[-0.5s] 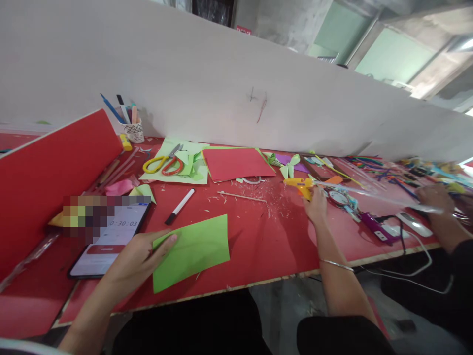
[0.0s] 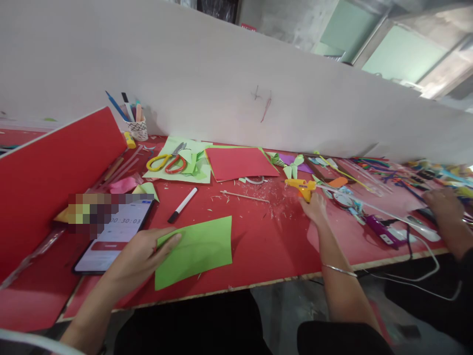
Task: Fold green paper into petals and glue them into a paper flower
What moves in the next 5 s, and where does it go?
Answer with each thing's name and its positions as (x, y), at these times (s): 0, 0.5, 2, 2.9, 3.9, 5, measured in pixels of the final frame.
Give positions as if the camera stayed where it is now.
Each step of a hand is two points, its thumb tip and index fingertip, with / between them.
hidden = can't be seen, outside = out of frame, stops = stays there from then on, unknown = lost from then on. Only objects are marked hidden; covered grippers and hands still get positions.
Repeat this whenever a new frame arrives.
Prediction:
green paper sheet: hidden hidden (220, 259) (221, 259) (215, 235) (199, 230)
right hand: (301, 199)/(308, 195) (249, 200)/(244, 195) (209, 232)/(218, 238) (223, 225)/(225, 232) (233, 214)/(237, 224) (197, 273)/(202, 235)

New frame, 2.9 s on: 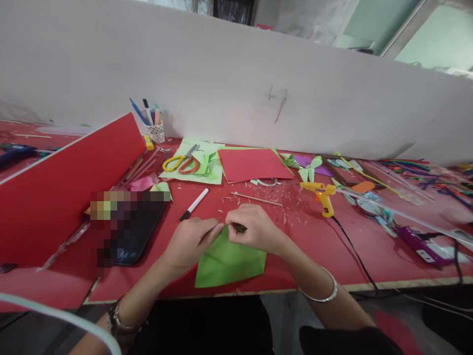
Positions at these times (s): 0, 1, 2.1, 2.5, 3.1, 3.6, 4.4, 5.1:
green paper sheet: (229, 260) (225, 236) (209, 230) (206, 220) (217, 230) (217, 229) (236, 229) (239, 243)
left hand: (221, 226)/(208, 242) (191, 209)/(194, 201) (223, 241)/(213, 218) (224, 243)/(212, 228) (224, 239)/(216, 233) (222, 229)/(217, 202) (201, 206)/(198, 178) (216, 193)/(201, 212)
right hand: (233, 227)/(234, 234) (243, 216)/(247, 226) (205, 272)/(211, 235) (208, 263)/(211, 238) (219, 245)/(213, 229) (219, 234)/(213, 234) (256, 212)/(263, 228) (270, 211)/(271, 230)

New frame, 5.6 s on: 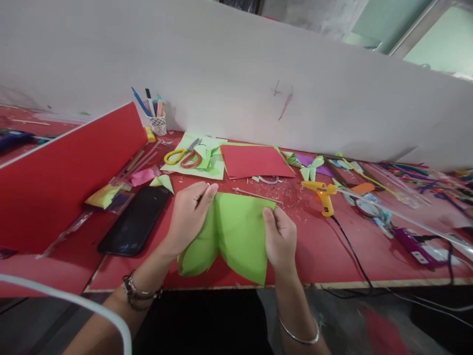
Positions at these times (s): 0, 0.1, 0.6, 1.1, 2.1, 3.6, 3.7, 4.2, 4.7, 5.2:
green paper sheet: (241, 235) (241, 235) (259, 218) (242, 207) (264, 218) (235, 238) (237, 238) (236, 235) (235, 233) (231, 231)
green paper sheet: hidden hidden (216, 213) (198, 205) (201, 214) (196, 176) (196, 183) (195, 188) stops
left hand: (215, 187)/(200, 206) (215, 188)/(202, 207) (207, 202)/(207, 197) (191, 200)/(186, 219) (188, 207)/(191, 212) (190, 183)/(187, 172) (185, 182)/(181, 166) (221, 244)/(231, 217) (223, 245)/(229, 215) (228, 242)/(225, 211)
right hand: (265, 209)/(272, 229) (266, 208)/(272, 229) (281, 205)/(278, 220) (265, 213)/(262, 228) (279, 207)/(273, 218) (253, 230)/(247, 216) (254, 229)/(245, 221) (260, 239)/(245, 226) (247, 239)/(247, 246) (228, 226)/(233, 227)

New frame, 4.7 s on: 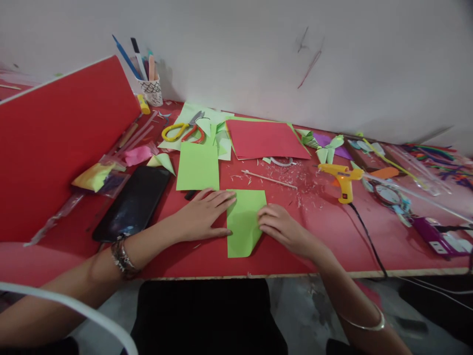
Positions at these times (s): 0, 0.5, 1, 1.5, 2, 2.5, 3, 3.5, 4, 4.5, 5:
left hand: (232, 233)/(237, 200) (237, 230)/(232, 195) (236, 237)/(233, 195) (236, 242)/(231, 195) (236, 251)/(230, 198) (236, 251)/(231, 199) (233, 251)/(230, 202) (224, 269)/(243, 245) (235, 240)/(233, 238) (230, 253)/(238, 221) (230, 254)/(237, 217)
right hand: (259, 227)/(257, 233) (236, 212)/(241, 213) (234, 208)/(240, 210) (235, 206)/(240, 209) (236, 205)/(240, 210) (237, 204)/(241, 209) (237, 204)/(241, 209) (237, 204)/(241, 209) (237, 204)/(241, 209) (236, 204)/(240, 209) (232, 248)/(230, 207)

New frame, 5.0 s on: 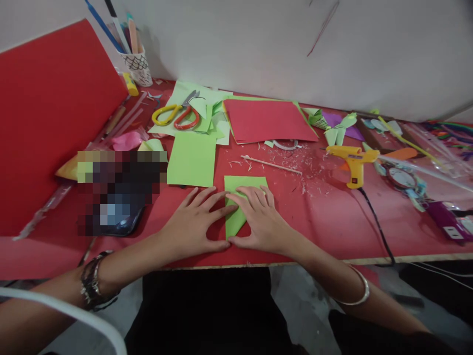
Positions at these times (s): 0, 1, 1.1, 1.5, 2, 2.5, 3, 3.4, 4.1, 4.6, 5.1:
green paper sheet: (238, 208) (242, 202) (243, 201) (240, 189) (246, 221) (245, 221) (242, 209) (241, 211) (239, 210) stops
left hand: (229, 243)/(236, 206) (230, 243)/(238, 208) (231, 242)/(239, 208) (238, 216)/(238, 201) (225, 197)/(227, 200) (226, 244)/(233, 229) (228, 224)/(218, 221) (227, 229)/(221, 227) (221, 223)/(227, 202) (234, 229)/(228, 229) (221, 220)/(220, 211)
right hand: (230, 238)/(228, 196) (266, 198)/(259, 176) (263, 203)/(253, 184) (259, 203)/(251, 186) (262, 249)/(254, 205) (258, 230)/(246, 221) (249, 219)/(253, 223) (250, 227)/(246, 227) (243, 219)/(250, 217) (251, 225)/(249, 227) (247, 217)/(254, 217)

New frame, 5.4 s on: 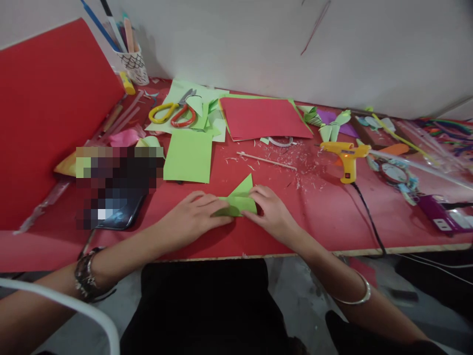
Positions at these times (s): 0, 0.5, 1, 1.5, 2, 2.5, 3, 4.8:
green paper sheet: (238, 201) (236, 203) (235, 202) (236, 203) (239, 203) (243, 191) (250, 188) (245, 194)
left hand: (213, 216)/(232, 217) (207, 230)/(224, 217) (205, 243)/(219, 216) (198, 232)/(213, 218) (212, 228)/(217, 214) (233, 200)/(230, 199) (196, 173)/(197, 180) unknown
right hand: (241, 211)/(245, 207) (245, 210)/(240, 194) (236, 229)/(230, 219) (256, 226)/(246, 219) (256, 217)/(251, 208) (247, 199)/(244, 201) (262, 169)/(261, 178) (241, 178)/(237, 181)

